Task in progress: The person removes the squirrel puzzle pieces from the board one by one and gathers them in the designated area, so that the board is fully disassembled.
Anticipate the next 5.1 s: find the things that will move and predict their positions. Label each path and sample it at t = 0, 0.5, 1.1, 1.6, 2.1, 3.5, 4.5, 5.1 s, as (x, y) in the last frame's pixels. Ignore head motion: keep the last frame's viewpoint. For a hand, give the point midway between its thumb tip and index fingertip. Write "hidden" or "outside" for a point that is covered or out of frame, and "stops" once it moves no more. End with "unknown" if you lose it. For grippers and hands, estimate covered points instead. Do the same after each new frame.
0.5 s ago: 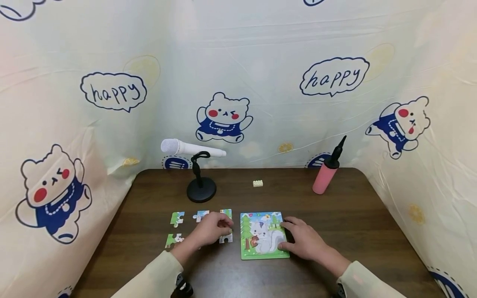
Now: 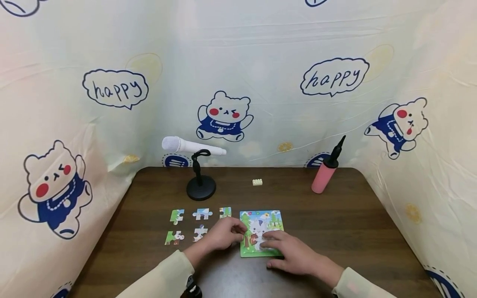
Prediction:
green and brown corner puzzle piece: (249, 246) (249, 246) (250, 246) (250, 246) (249, 246) (200, 247) (170, 260) (170, 261)
left hand: (238, 235) (242, 239) (242, 239) (240, 241) (242, 240) (197, 235) (165, 251) (166, 249)
right hand: (257, 256) (254, 266) stops

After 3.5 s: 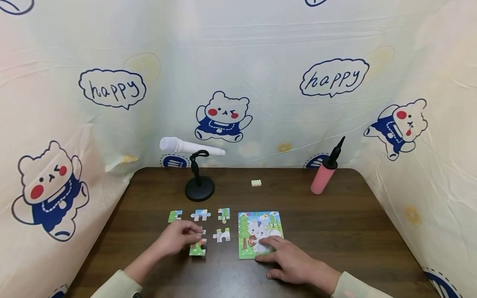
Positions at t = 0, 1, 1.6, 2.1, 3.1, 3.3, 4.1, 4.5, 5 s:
green and brown corner puzzle piece: (198, 249) (167, 263) stops
white puzzle piece with green edge: (260, 248) (260, 248) (260, 248) (260, 248) (260, 248) (260, 248) (262, 249) (254, 248) (228, 248)
left hand: (195, 237) (162, 253) (164, 251) (208, 235) (254, 246) (254, 246) (255, 244) (249, 241) (223, 242)

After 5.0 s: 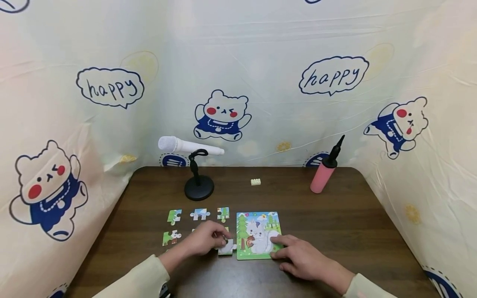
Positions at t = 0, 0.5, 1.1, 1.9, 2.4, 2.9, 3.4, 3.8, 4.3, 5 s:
white puzzle piece with green edge: (227, 248) (202, 254) (196, 258) stops
white and green corner puzzle piece: (271, 247) (271, 247) (271, 247) (271, 247) (271, 247) (271, 247) (271, 247) (274, 249) (273, 247) (260, 245)
left hand: (222, 242) (195, 249) (188, 253) (207, 240) (242, 240) (258, 246) (263, 247) (264, 248) (265, 246) (250, 239)
right hand: (268, 262) (269, 262) (268, 262) (268, 263) (270, 263) (272, 249) stops

